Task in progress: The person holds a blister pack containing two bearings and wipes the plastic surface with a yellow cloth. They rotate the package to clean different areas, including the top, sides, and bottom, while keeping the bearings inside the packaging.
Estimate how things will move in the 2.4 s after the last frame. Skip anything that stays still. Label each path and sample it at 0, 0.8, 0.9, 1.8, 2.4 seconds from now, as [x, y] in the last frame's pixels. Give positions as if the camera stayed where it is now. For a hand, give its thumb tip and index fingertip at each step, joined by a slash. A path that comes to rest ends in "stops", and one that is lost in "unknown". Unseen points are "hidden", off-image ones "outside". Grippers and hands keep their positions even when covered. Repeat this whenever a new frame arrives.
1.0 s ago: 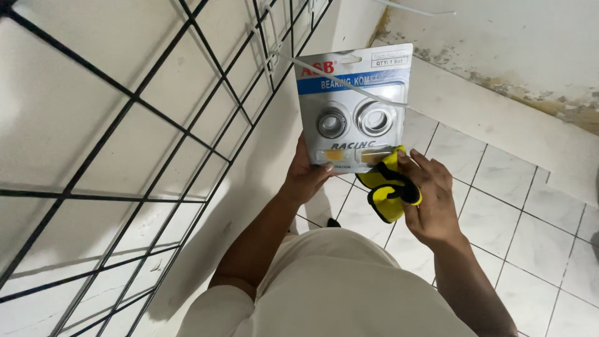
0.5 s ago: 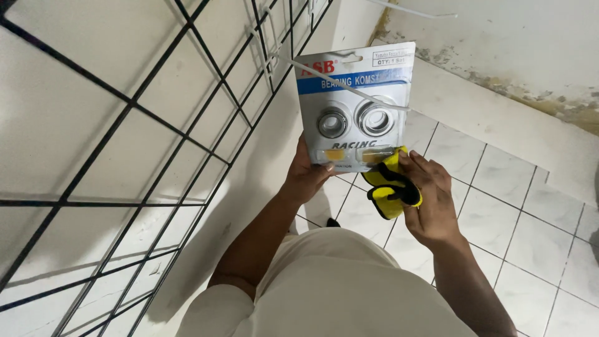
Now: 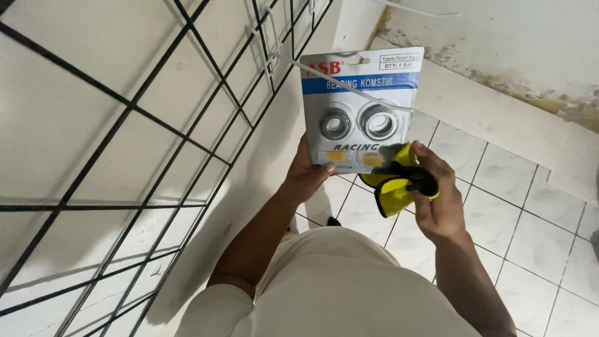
ASB bearing blister pack: [359, 110] [370, 121] [370, 122] [371, 131] [369, 130]
yellow cloth with black trim: [399, 182] [401, 180] [400, 180] [420, 156] [417, 155]
left hand: [332, 166]/[320, 124] [334, 172]/[324, 126] [332, 173]/[323, 129] [333, 178]/[327, 135] [329, 177]/[323, 135]
right hand: [413, 189]/[415, 160] [403, 166]/[407, 152] [403, 165]/[407, 152] [425, 136]/[431, 127] [412, 136]/[420, 127]

